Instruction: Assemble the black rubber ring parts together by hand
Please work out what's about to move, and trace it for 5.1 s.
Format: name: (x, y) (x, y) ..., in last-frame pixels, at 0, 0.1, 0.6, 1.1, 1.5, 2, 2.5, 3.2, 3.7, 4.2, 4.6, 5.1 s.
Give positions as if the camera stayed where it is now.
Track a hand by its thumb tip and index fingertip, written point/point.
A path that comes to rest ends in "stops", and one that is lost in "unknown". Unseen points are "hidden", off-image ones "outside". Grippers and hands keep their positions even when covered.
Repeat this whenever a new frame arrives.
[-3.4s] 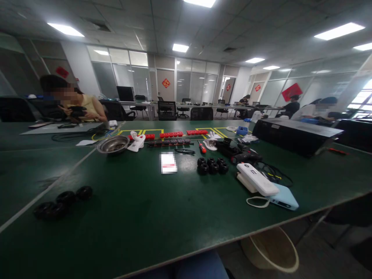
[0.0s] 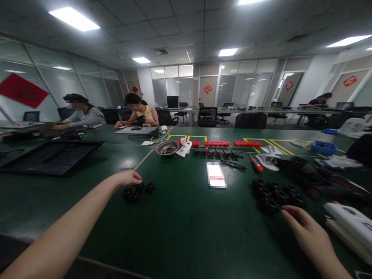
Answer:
black rubber ring wheel: (138, 187) (138, 186) (141, 178) (169, 208) (228, 269) (223, 239) (219, 216) (219, 208) (221, 208) (221, 208) (221, 211) (216, 212)
left hand: (144, 183)/(144, 182) (143, 181)/(143, 179) (146, 175)/(144, 176) (191, 179)/(188, 178) outside/(249, 264) (231, 227)/(222, 199) (222, 209)/(224, 223) (216, 199)/(217, 212) (219, 202)/(219, 214) (218, 202)/(219, 214) (221, 205)/(219, 216) (223, 208)/(223, 207)
right hand: (284, 211)/(284, 209) (282, 211)/(281, 211) (281, 212)/(279, 213) (285, 211)/(283, 212) (259, 218)/(255, 217) (222, 206)/(223, 210) (222, 204)/(220, 209) (225, 211)/(226, 186) (228, 210)/(228, 185) (229, 213)/(228, 185) (227, 202)/(225, 200) (226, 206)/(223, 195)

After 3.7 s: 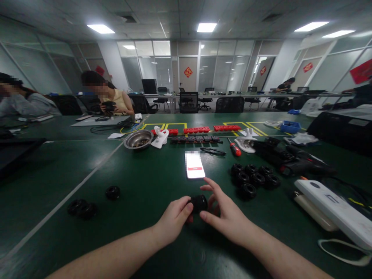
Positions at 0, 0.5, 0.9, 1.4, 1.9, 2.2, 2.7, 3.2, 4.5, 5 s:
left hand: (193, 201)/(195, 214) (192, 202)/(194, 214) (195, 205)/(195, 217) (197, 209)/(199, 205) (199, 210)/(198, 202) (199, 211)/(197, 201) (200, 211)/(198, 201) (199, 210)/(197, 199) (197, 207)/(198, 205) (198, 208)/(198, 204)
right hand: (203, 210)/(204, 180) (205, 214)/(203, 180) (203, 200)/(202, 196) (202, 205)/(199, 191) (199, 215)/(200, 191) (200, 208)/(200, 205) (199, 207)/(201, 208) (200, 205)/(203, 211) (202, 219)/(198, 203) (202, 214)/(198, 202)

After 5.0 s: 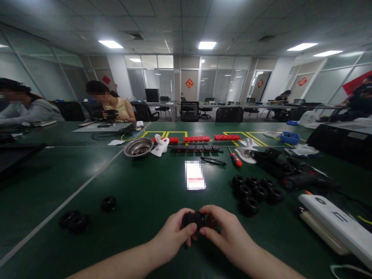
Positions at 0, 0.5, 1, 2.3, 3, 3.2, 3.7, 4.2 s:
left hand: (198, 224)/(198, 219) (199, 227)/(198, 220) (197, 224)/(197, 216) (199, 228)/(198, 225) (197, 225)/(197, 212) (192, 218)/(193, 224) (196, 224)/(194, 216) (194, 221)/(196, 225)
right hand: (202, 231)/(198, 217) (199, 229)/(200, 223) (201, 231)/(197, 218) (203, 232)/(199, 216) (203, 217)/(197, 204) (203, 230)/(195, 210) (200, 223)/(199, 211) (202, 239)/(197, 219)

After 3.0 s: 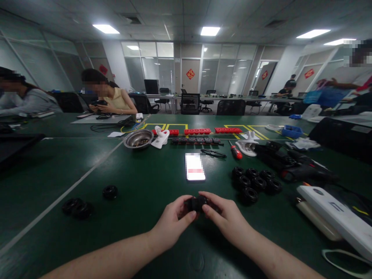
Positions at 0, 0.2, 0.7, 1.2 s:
black rubber ring wheel: (197, 204) (196, 208) (197, 207) (198, 211)
left hand: (198, 212)/(197, 201) (193, 206)/(193, 211) (196, 212)/(195, 204) (194, 209)/(197, 213)
right hand: (203, 206)/(198, 194) (203, 217)/(196, 199) (201, 211)/(200, 200) (202, 225)/(197, 207)

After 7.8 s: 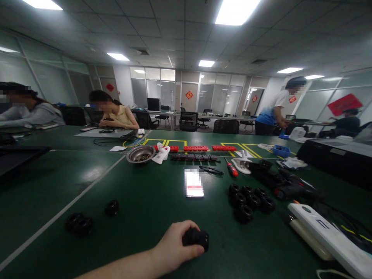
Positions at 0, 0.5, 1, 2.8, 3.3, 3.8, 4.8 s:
black rubber ring wheel: (196, 239) (193, 235) (200, 226) (196, 234) (195, 234) (195, 231) (198, 228)
left hand: (203, 253)/(201, 237) (201, 246)/(198, 230) (198, 231)/(196, 222) (202, 245)/(198, 231) (202, 247)/(199, 231) (202, 245)/(199, 227) (203, 236)/(201, 218)

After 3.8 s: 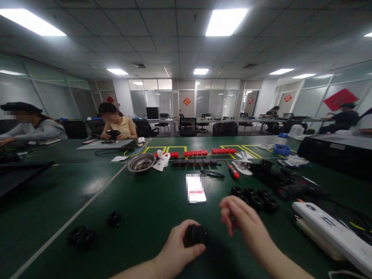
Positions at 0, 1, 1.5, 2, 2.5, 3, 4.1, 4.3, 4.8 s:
black rubber ring wheel: (197, 236) (200, 233) (198, 235) (199, 240) (203, 235) (208, 230) (203, 231) (202, 234) (201, 226)
left hand: (205, 250)/(201, 232) (205, 241)/(203, 223) (198, 226)/(198, 228) (193, 225)/(198, 231) (203, 242)/(200, 220) (206, 252)/(199, 231) (198, 228)/(199, 226) (197, 224)/(198, 223) (199, 235)/(196, 223)
right hand: (222, 203)/(216, 207) (201, 241)/(204, 228) (206, 244)/(203, 230) (201, 250)/(193, 226) (203, 227)/(197, 215) (204, 221)/(204, 218) (202, 242)/(201, 224) (203, 247)/(195, 221) (207, 228)/(200, 215)

